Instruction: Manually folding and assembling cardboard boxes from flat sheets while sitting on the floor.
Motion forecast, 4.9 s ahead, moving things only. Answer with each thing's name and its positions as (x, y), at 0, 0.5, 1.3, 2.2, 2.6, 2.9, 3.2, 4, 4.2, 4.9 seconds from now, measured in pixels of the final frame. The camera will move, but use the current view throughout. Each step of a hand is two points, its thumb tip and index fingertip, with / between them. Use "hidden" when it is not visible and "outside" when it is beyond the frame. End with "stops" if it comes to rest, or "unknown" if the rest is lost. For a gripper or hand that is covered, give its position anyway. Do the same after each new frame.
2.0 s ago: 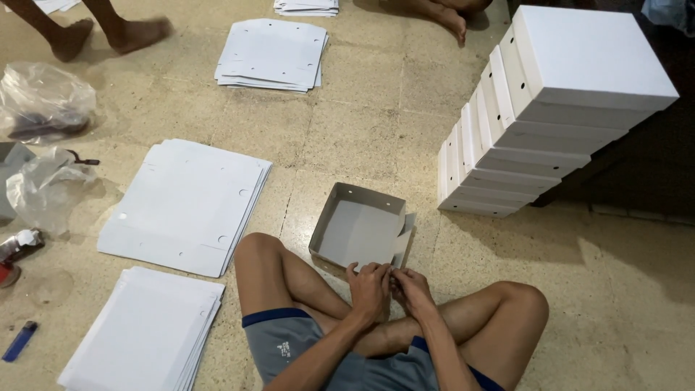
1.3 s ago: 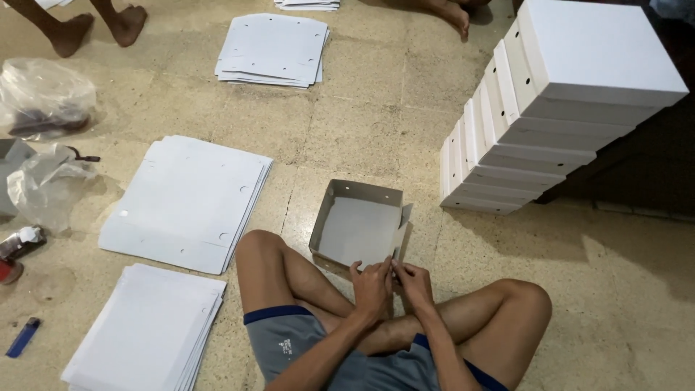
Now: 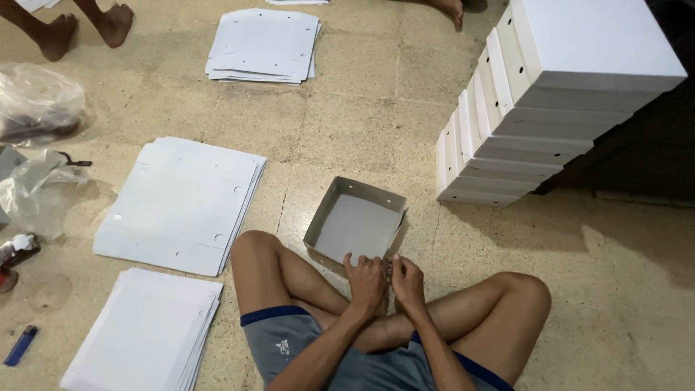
deep grey cardboard box base with holes: (356, 225) (354, 229) (358, 239) stops
left hand: (382, 263)/(379, 270) (384, 268)/(379, 270) (388, 275)/(386, 281) (392, 281)/(389, 283) (394, 240)/(390, 242) (411, 221)/(402, 217) (397, 222)/(397, 223) stops
right hand: (398, 254)/(390, 265) (397, 253)/(393, 257) (409, 253)/(404, 254) (402, 250)/(406, 246) (417, 236)/(415, 237) (415, 221)/(411, 226) (413, 224)/(406, 229) (404, 221)/(404, 231) stops

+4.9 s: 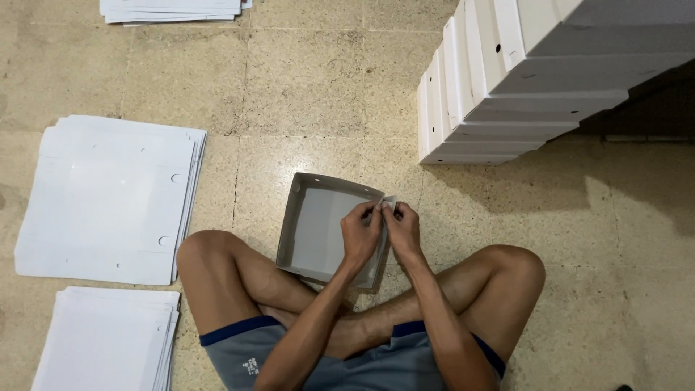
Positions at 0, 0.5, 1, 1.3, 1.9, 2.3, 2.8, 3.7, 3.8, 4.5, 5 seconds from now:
deep grey cardboard box base with holes: (332, 231) (331, 230) (328, 228) (331, 229) (330, 228) (336, 227) (338, 228) (347, 236) (349, 238) (351, 243) (351, 244)
left hand: (377, 206)/(380, 204) (381, 211)/(384, 204) (380, 217)/(384, 202) (383, 223)/(382, 200) (385, 223)/(382, 197) (391, 226)/(384, 200) (366, 224)/(365, 204) (304, 198)/(315, 180) (305, 199)/(316, 179) (307, 198)/(321, 191) (309, 202)/(321, 195)
right hand: (381, 200)/(382, 217) (384, 203)/(380, 213) (384, 205)/(381, 214) (383, 203)/(385, 214) (388, 206)/(386, 211) (390, 201)/(387, 203) (383, 200)/(394, 196) (391, 198)/(383, 184) (392, 199)/(383, 186) (393, 207)/(384, 196) (394, 208)/(384, 198)

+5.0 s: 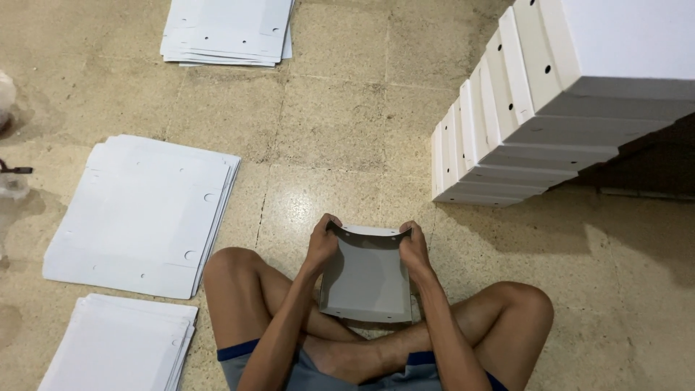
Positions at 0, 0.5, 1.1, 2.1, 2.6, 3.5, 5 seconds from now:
deep grey cardboard box base with holes: (367, 274) (367, 253) (369, 247) (371, 236) (366, 223) (366, 217) (347, 154)
left hand: (329, 232)/(341, 225) (336, 218)/(332, 196) (338, 291)/(320, 260) (330, 275)/(315, 247) (323, 267)/(316, 247) outside outside
right hand: (408, 243)/(399, 232) (399, 230)/(400, 206) (389, 297)/(408, 265) (399, 281)/(418, 250) (394, 265)/(404, 237) (374, 263)/(391, 243) (164, 359)/(167, 315)

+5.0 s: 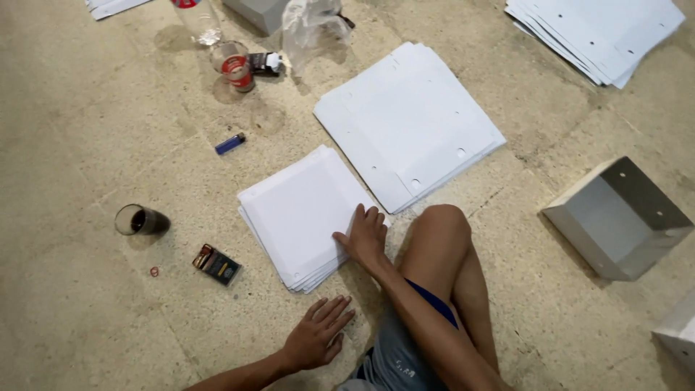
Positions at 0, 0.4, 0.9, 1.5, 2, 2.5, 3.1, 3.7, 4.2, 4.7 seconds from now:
white and grey cardboard lid sheet: (307, 215) (307, 215) (307, 215) (307, 215) (305, 215) (309, 216) (408, 209) (608, 317) (565, 315) (569, 322)
left hand: (342, 337)/(353, 309) (343, 337)/(353, 310) (344, 337)/(355, 310) (344, 337)/(355, 310) (344, 338)/(355, 311) (345, 340)/(356, 312) (342, 332)/(351, 306) (334, 316)/(345, 298) (334, 304)/(340, 289) (389, 259)/(398, 250)
right hand: (337, 235)/(361, 207) (341, 234)/(364, 207) (343, 234)/(366, 203) (343, 233)/(363, 210) (341, 234)/(363, 204) (351, 224)/(358, 207) (470, 254)/(483, 226) outside/(597, 367) (533, 368)/(531, 357) (575, 373)/(577, 362)

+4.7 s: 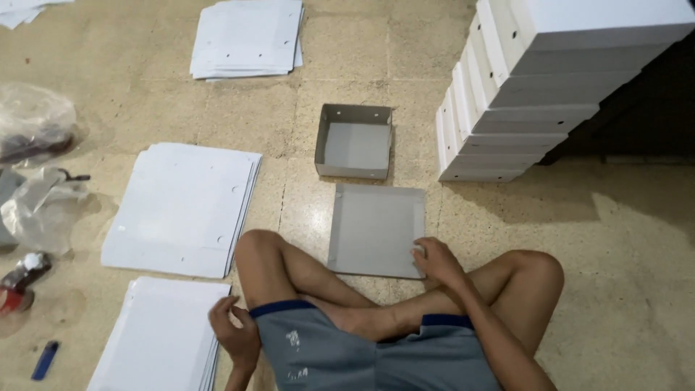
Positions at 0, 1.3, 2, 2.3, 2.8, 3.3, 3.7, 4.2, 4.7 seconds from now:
left hand: (240, 311)/(237, 300) (416, 192)/(413, 192) (416, 201)/(415, 200) (418, 205)/(417, 204) stops
right hand: (416, 253)/(418, 245) (429, 218)/(426, 223) (428, 209)/(425, 212) (428, 205)/(424, 208) stops

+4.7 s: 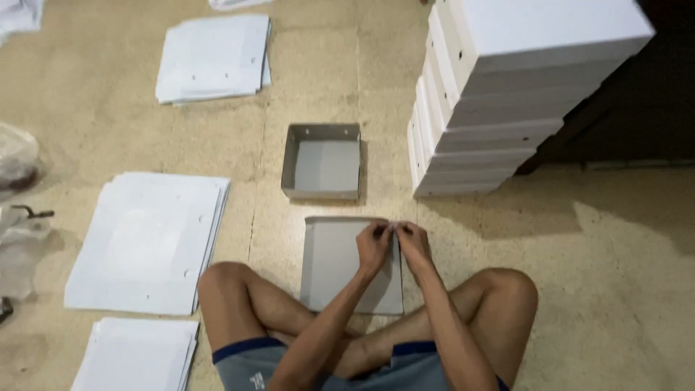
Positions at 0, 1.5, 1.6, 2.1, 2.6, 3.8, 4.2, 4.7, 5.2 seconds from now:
white and grey cardboard lid sheet: (352, 265) (349, 266) (349, 266) (348, 265) (349, 266) (348, 264) (350, 259) (354, 247) (330, 243)
left hand: (391, 226)/(391, 225) (390, 231)/(392, 229) (390, 232)/(391, 230) (391, 233)/(394, 229) (391, 235)/(394, 229) (383, 249)/(390, 244) (392, 275)/(386, 257) (360, 291)/(364, 283) (318, 284)/(322, 277)
right hand: (396, 224)/(392, 226) (396, 230)/(392, 233) (396, 230)/(392, 233) (397, 230)/(393, 235) (398, 230)/(393, 235) (396, 236)/(400, 244) (403, 252)/(408, 261) (387, 289)/(400, 296) (393, 242)/(399, 240)

